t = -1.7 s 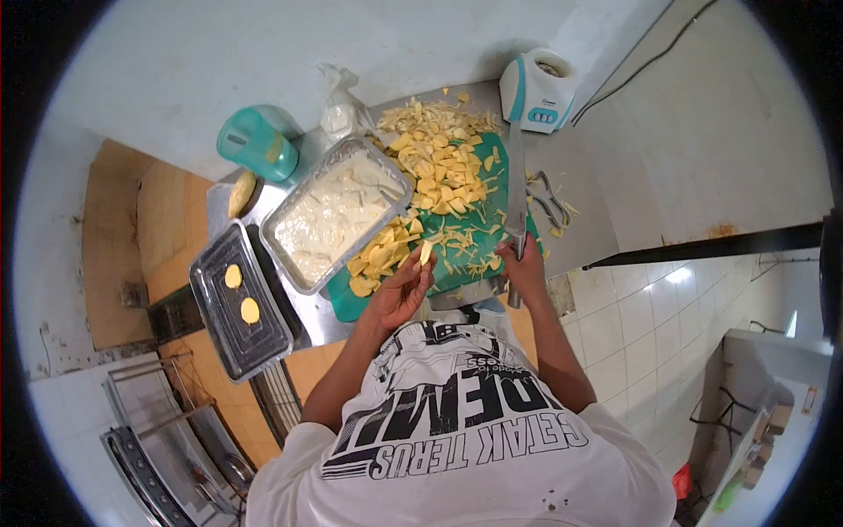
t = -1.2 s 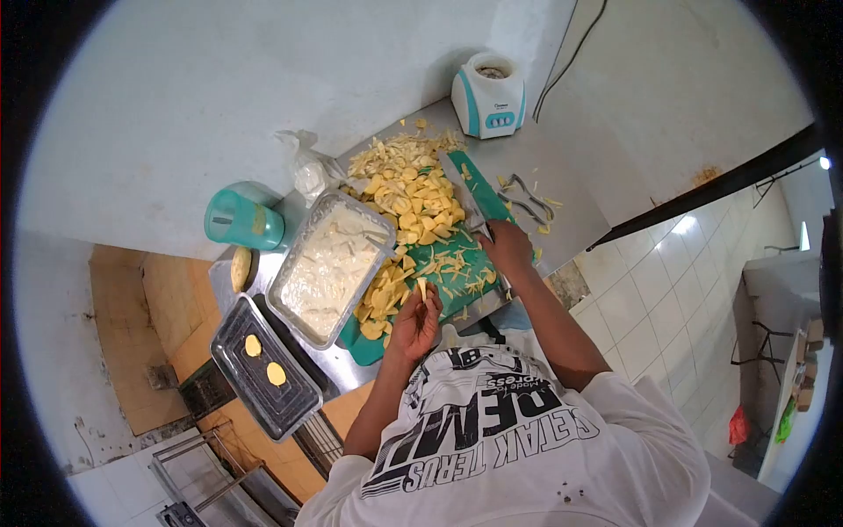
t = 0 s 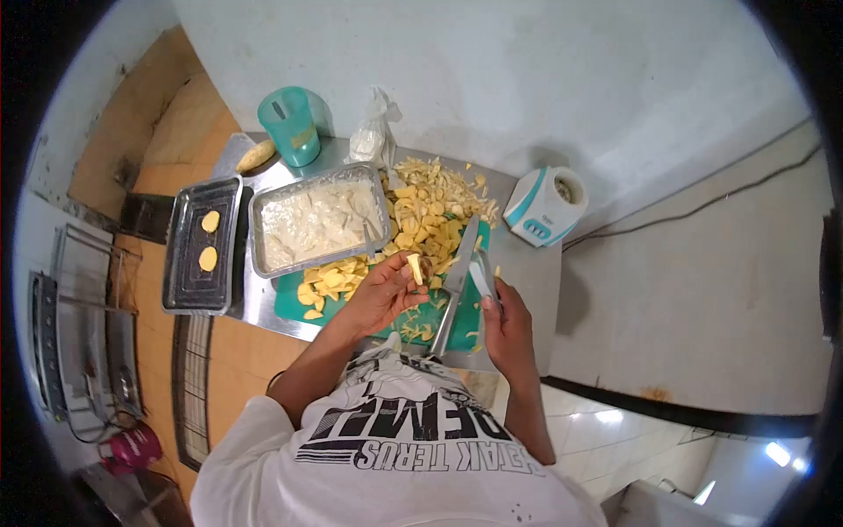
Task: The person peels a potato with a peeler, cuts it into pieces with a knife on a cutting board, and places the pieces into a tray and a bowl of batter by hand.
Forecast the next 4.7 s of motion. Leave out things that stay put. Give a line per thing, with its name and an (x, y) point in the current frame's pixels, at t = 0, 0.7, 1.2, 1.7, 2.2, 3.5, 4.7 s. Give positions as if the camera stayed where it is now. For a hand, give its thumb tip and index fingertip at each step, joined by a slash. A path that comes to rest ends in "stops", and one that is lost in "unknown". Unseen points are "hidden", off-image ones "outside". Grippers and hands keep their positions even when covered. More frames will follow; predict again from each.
white Y-shaped peeler: (485, 282) (438, 289) (431, 287) (421, 290) (431, 268) (451, 283) (460, 278)
yellow potato piece: (416, 269) (417, 278) (405, 269) (396, 261) (404, 256) (395, 232) (433, 276)
left hand: (404, 267)/(421, 257) (403, 283)/(422, 269) (396, 275)/(415, 260) (388, 266)/(406, 255) (405, 270)/(415, 249) (389, 237)/(412, 225) (416, 276)/(438, 265)
right hand: (486, 299)/(493, 280) (436, 327)/(461, 286) (420, 323)/(455, 281) (412, 326)/(443, 281) (424, 311)/(459, 263) (444, 319)/(477, 273) (454, 316)/(486, 264)

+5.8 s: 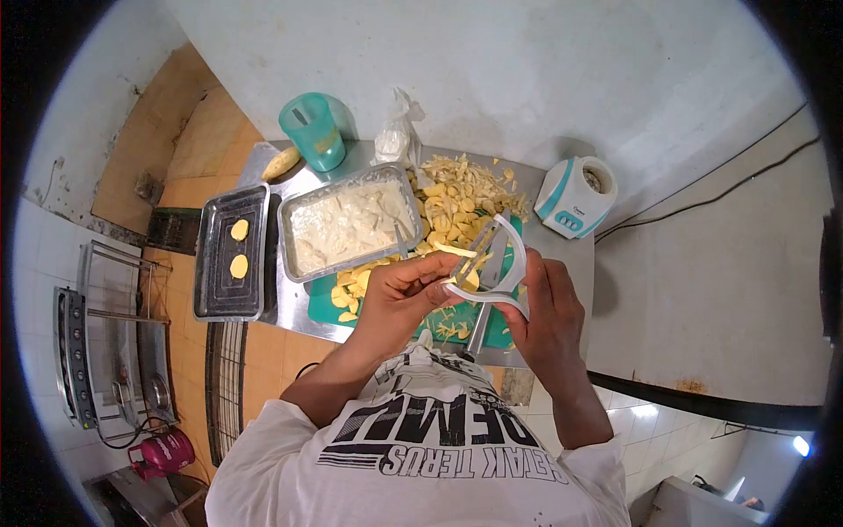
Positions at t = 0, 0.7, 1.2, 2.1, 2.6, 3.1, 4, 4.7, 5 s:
white Y-shaped peeler: (495, 270) (502, 276) (497, 275) (493, 258) (484, 260) (478, 266) (446, 274) (544, 292) (539, 292)
yellow potato piece: (465, 275) (439, 253) (433, 252) (435, 260) (437, 266) (423, 268) (394, 267) (360, 295) (370, 288)
left hand: (447, 289)/(458, 258) (423, 265)/(431, 238) (421, 266)/(420, 237) (420, 271)/(422, 249) (429, 284)/(434, 263) (411, 278)/(416, 267) (377, 267)/(381, 258) (362, 303)/(360, 291) (375, 296)/(369, 284)
right hand: (492, 307)/(521, 249) (498, 321)/(526, 258) (496, 316)/(518, 252) (511, 300)/(521, 237) (493, 304)/(512, 237) (484, 315)/(511, 240) (461, 316)/(473, 257) (541, 302)/(557, 292) (538, 301)/(555, 290)

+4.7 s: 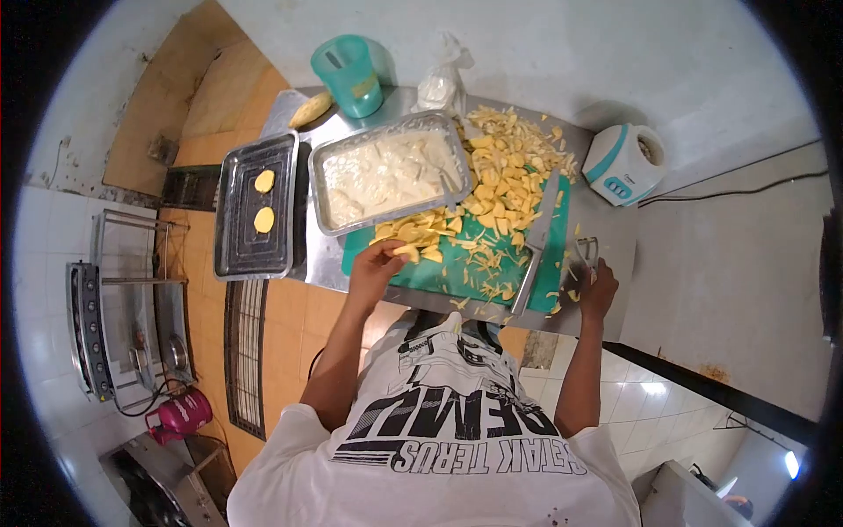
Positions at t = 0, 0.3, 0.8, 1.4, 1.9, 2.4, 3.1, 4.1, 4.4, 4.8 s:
large steel kitchen knife: (537, 236) (537, 236) (537, 236) (537, 236) (537, 236) (537, 236) (537, 236) (543, 234) (544, 236) (563, 245)
left hand: (406, 259)/(404, 246) (420, 252)/(414, 239) (410, 242)/(407, 231) (419, 247)/(420, 230) (423, 242)/(424, 227) (472, 257)/(473, 245) (499, 239)/(502, 227) (497, 187)/(504, 172) (486, 196)/(499, 182) (501, 184)/(509, 167)
right hand: (585, 268)/(601, 259) (581, 267)/(599, 257) (421, 360)/(474, 354) (438, 428)/(509, 399) (576, 388)/(592, 340) (527, 302)/(532, 273) (516, 294)/(536, 283) (519, 284)/(539, 286) (524, 284)/(544, 277) (543, 295)/(554, 288)

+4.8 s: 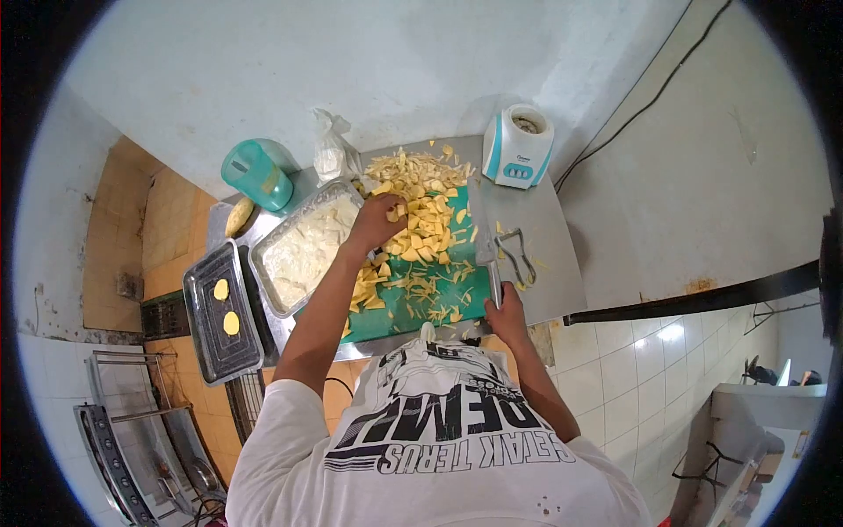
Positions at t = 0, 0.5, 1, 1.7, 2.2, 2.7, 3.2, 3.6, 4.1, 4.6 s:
large steel kitchen knife: (485, 246) (485, 259) (518, 280) (516, 288) (521, 303) (500, 326) (543, 315) (530, 308) (514, 295) (500, 295)
yellow potato piece: (394, 213) (428, 237) (462, 262) (473, 246) (445, 240) (441, 246) (476, 276) (472, 272) (480, 266) (485, 266)
left hand: (402, 218)/(403, 201) (437, 271)/(448, 251) (461, 271)/(460, 233) (479, 259)/(480, 238) (459, 247)/(443, 230) (452, 255)/(443, 234) (481, 284)/(485, 261) (471, 287)/(476, 262) (479, 278)/(479, 262) (478, 276)/(481, 267)
right hand: (487, 298)/(495, 287) (484, 312)/(493, 304) (509, 331)/(518, 324) (518, 340)/(527, 331) (538, 359)/(544, 348) (525, 384)/(531, 374) (527, 361)/(530, 359) (520, 359)/(527, 357) (519, 333)/(519, 340) (500, 329)/(500, 336)

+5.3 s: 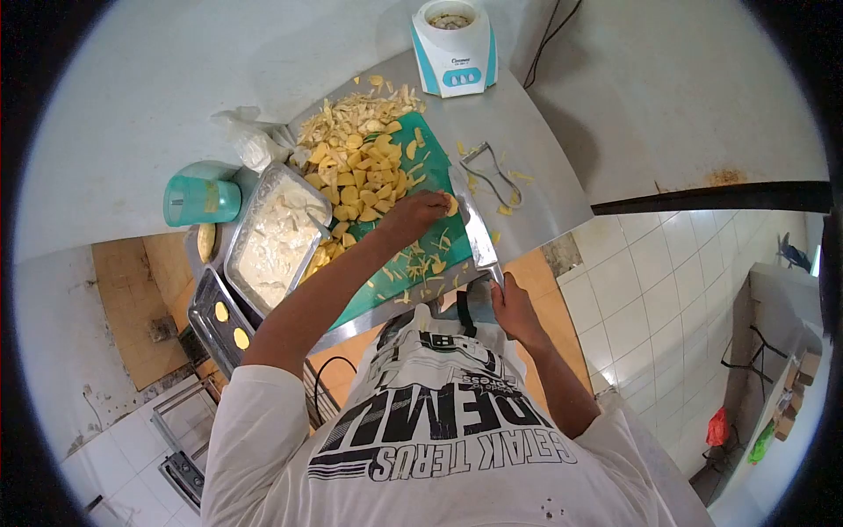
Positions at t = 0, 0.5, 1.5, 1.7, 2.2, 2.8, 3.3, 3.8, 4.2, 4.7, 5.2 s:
large steel kitchen knife: (481, 245) (477, 243) (475, 239) (475, 249) (465, 235) (463, 230) (462, 232) (464, 255) (477, 251) (520, 231) (514, 229)
left hand: (437, 215)/(445, 212) (434, 213)/(442, 209) (435, 214)/(446, 208) (433, 212)/(444, 207) (435, 213)/(445, 210) (436, 214)/(446, 208) (433, 214)/(446, 211) (437, 212)/(455, 195) (440, 216)/(441, 192) (438, 210)/(439, 196) (453, 229)/(448, 208)
right hand: (492, 284)/(501, 290) (487, 278)/(494, 283) (485, 275)/(485, 285) (481, 282)/(482, 289) (470, 274)/(475, 269) (464, 268)/(473, 258) (460, 269)/(469, 261) (463, 291)/(472, 292) (485, 287)/(490, 297) (526, 277)/(530, 286) (536, 267)/(542, 266)

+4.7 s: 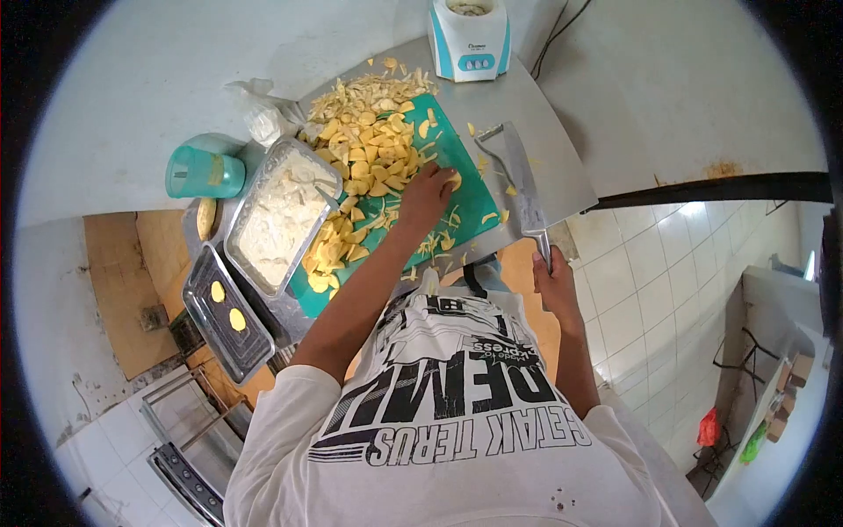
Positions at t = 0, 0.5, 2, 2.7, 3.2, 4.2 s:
large steel kitchen knife: (529, 209) (523, 208) (511, 223) (513, 208) (503, 218) (497, 210)
left hand: (450, 186)/(452, 173) (465, 205)/(460, 185) (458, 203)/(452, 196) (468, 185)/(459, 163) (450, 186)/(452, 174) (447, 177)/(447, 166)
right hand: (535, 254)/(539, 264) (545, 245)/(550, 246) (532, 262)/(535, 259) (529, 254)/(534, 249) (526, 261)/(530, 255) (523, 254)/(528, 247)

